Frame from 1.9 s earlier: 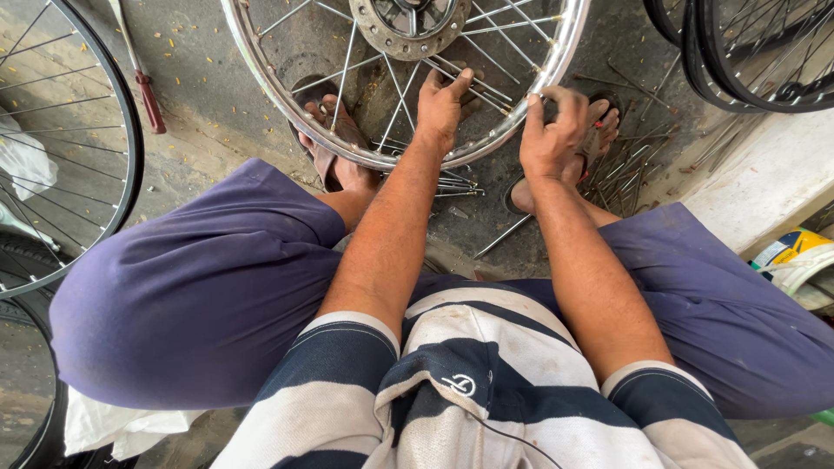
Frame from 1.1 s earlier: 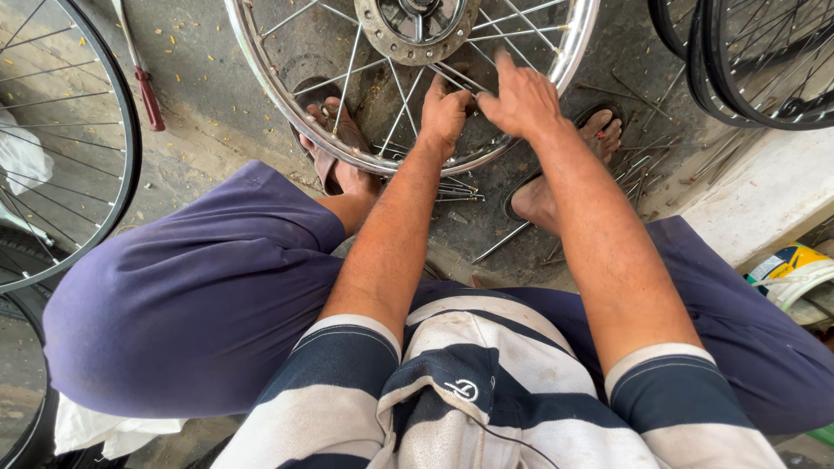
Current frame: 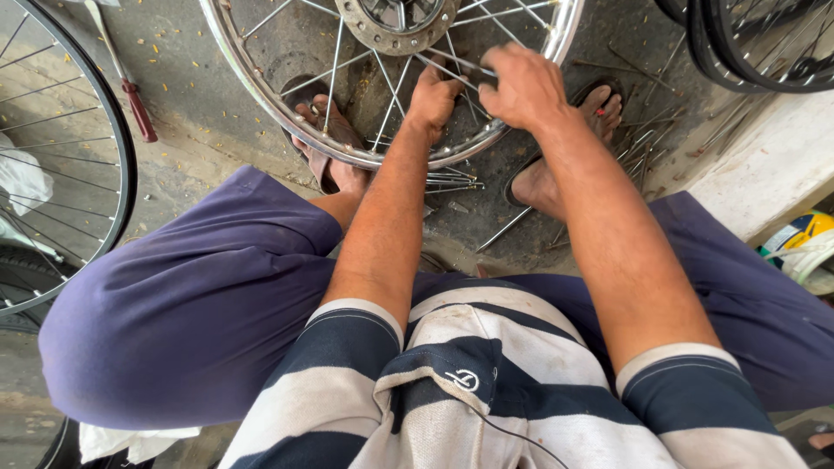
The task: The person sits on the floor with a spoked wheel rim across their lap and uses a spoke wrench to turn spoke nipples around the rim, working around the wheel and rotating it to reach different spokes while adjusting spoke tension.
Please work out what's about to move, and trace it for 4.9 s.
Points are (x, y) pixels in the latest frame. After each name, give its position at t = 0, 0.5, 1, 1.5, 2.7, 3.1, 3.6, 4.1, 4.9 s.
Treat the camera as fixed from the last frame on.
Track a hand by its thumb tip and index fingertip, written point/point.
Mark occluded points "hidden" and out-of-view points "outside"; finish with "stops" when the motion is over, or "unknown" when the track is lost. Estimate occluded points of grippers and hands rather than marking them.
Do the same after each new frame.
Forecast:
chrome spoked wheel with silver hub: (397, 10) (407, 35) (406, 35) (407, 45) (411, 48) (421, 49) (423, 45) (417, 60) (414, 52)
left hand: (474, 73)/(469, 51) (464, 93)/(453, 79) (472, 100)/(451, 86) (484, 118)/(479, 113) (466, 110)/(468, 101) (473, 118)/(467, 99) (481, 117)/(469, 101) (476, 121)/(461, 100) (473, 131)/(461, 95)
right hand: (489, 82)/(491, 62) (492, 143)/(497, 133) (484, 135)/(482, 118) (493, 146)/(500, 135) (533, 118)/(539, 111) (495, 101)/(498, 84) (496, 109)/(510, 104) (476, 151)/(479, 142) (477, 149)/(478, 145)

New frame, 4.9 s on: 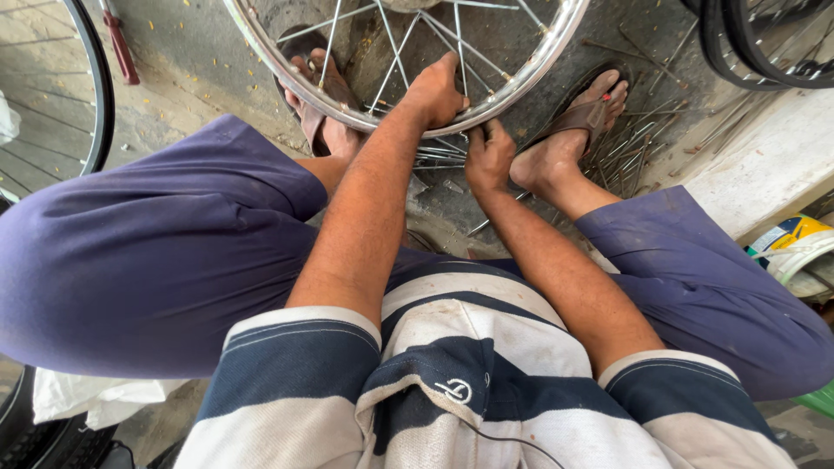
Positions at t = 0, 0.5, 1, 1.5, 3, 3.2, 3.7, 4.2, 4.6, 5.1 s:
chrome spoked wheel with silver hub: (408, 4) outside outside outside outside outside outside outside outside outside
left hand: (466, 99)/(456, 59) (472, 97)/(456, 64) (473, 98)/(451, 66) (471, 98)/(447, 66) (474, 87)/(458, 65) (476, 89)/(459, 67) (481, 90)/(461, 61) (478, 79)/(469, 63) (463, 92)/(468, 96) (468, 105)/(472, 101)
right hand: (469, 120)/(471, 117) (463, 119)/(469, 113) (460, 122)/(468, 113) (454, 134)/(467, 117) (534, 58)/(530, 48) (534, 59)/(529, 49) (514, 57)/(513, 44) (519, 66)/(517, 55) (523, 59)/(523, 51) (518, 55)/(518, 48)

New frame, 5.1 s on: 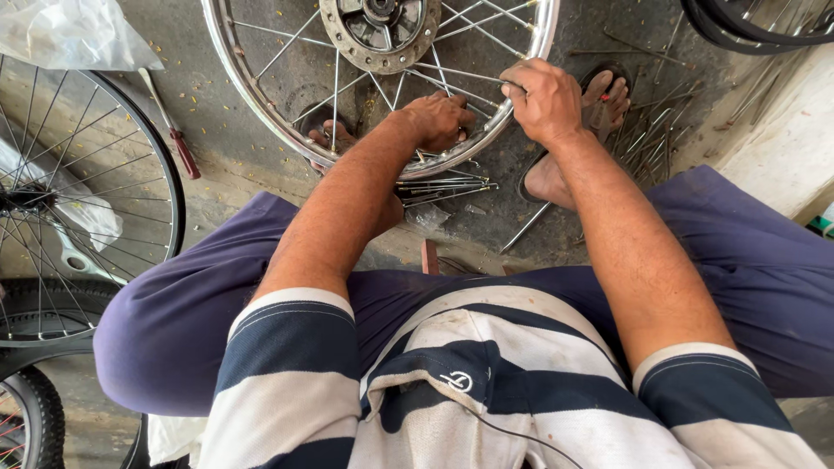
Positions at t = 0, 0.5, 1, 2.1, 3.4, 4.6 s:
chrome spoked wheel with silver hub: (380, 18) (382, 21) (381, 10) (384, 17) (375, 1) outside
left hand: (469, 139)/(473, 133) (487, 79)/(487, 84) (490, 72)/(493, 63) (494, 77)/(503, 74) (507, 81)/(501, 66) (489, 80)/(495, 68)
right hand: (505, 84)/(504, 78) (563, 63)/(570, 58) (534, 75)/(532, 66) (525, 82)/(528, 73) (502, 95)/(527, 71) (502, 97)/(525, 69)

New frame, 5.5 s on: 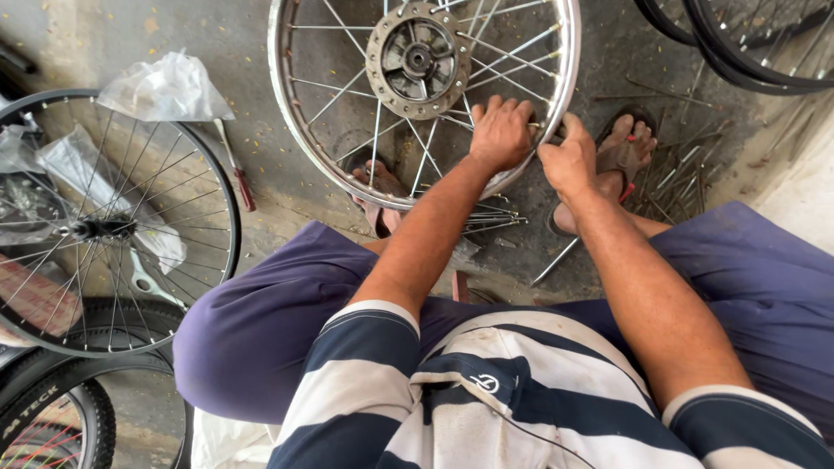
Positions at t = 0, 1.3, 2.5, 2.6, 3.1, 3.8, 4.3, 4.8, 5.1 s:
chrome spoked wheel with silver hub: (420, 59) (425, 57) (441, 119) (442, 126) (433, 112) (460, 176) (456, 181) (445, 178) (450, 175)
single silver spoke: hidden hidden hidden hidden (543, 201) (530, 179) (520, 162) (508, 157) (515, 142)
left hand: (540, 124)/(531, 117) (548, 108)/(538, 112) (516, 181)/(493, 188) (511, 182)/(496, 187) (522, 192)/(493, 183) (511, 259)/(499, 256) (520, 273)/(500, 274) (518, 280)/(499, 282) (516, 279)/(498, 281)
right hand: (541, 142)/(549, 116) (553, 178)/(550, 166) (528, 225)/(532, 210) (540, 215)/(541, 199) (557, 209)/(559, 202) (546, 187)/(551, 177) (512, 166)/(516, 155) (512, 160)/(518, 150) (517, 146)/(518, 137)

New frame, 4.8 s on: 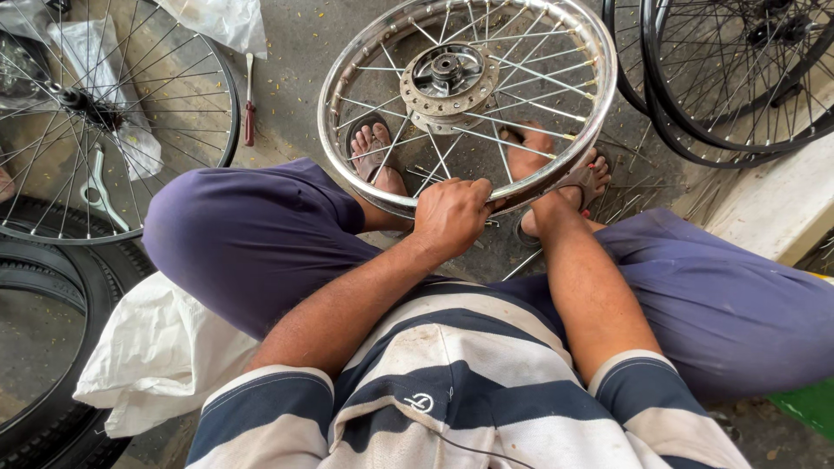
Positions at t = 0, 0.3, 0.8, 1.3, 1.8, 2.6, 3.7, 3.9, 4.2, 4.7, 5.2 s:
chrome spoked wheel with silver hub: (456, 89) (460, 87) (460, 81) (455, 63) (435, 38) (435, 37) (439, 31) (435, 25) (426, 14) (420, 7) outside
single silver spoke: (496, 129) (504, 118) (504, 108) (500, 98) (496, 68) (509, 60) (521, 82) (521, 81) hidden hidden hidden
left hand: (495, 202)/(477, 203) (493, 202)/(477, 202) (495, 199)/(477, 200) (490, 174)/(464, 179) (480, 154)/(457, 161) (486, 156)/(459, 167) (495, 148)/(470, 160) (492, 141)/(463, 155) (481, 123)/(452, 142) (476, 114)/(450, 135) (469, 104)/(446, 127)
right hand: (499, 131)/(505, 125) (505, 121)/(507, 115) (505, 113)/(507, 107) (501, 92)/(498, 83) (503, 70)/(500, 63) (519, 53)/(530, 50) (543, 83)/(541, 89) (540, 75)/(540, 99) (537, 80)/(549, 77) (544, 70)/(549, 63) (538, 73)/(543, 69)

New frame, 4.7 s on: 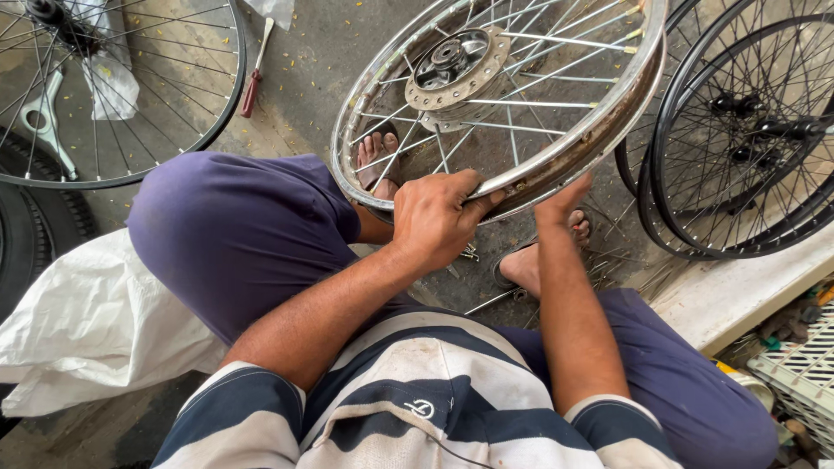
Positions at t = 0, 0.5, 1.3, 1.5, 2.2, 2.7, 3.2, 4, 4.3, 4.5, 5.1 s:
chrome spoked wheel with silver hub: (477, 78) (475, 72) (474, 72) (473, 73) (473, 75) (473, 73) (475, 71) (495, 89) (512, 82) (529, 17) outside
single silver spoke: hidden hidden hidden hidden hidden hidden hidden (561, 151) (549, 130) (523, 88) (505, 19)
left hand: (502, 196)/(469, 204) (499, 187)/(469, 197) (501, 192)/(468, 202) (503, 194)/(469, 202) (503, 199)/(472, 205) (498, 193)/(469, 204) (492, 193)/(465, 198) (466, 194)/(446, 198) (450, 157)/(428, 157) (471, 136)/(427, 14) outside
right hand: (558, 146)/(564, 140) (551, 147)/(556, 142) (574, 134)/(562, 133) (547, 144)/(568, 132) (564, 140)/(557, 144) (572, 138)/(560, 134) (566, 142)/(558, 138) (552, 138)/(548, 138) (546, 133)/(553, 127) (536, 114)/(546, 100) (537, 55)/(535, 58)

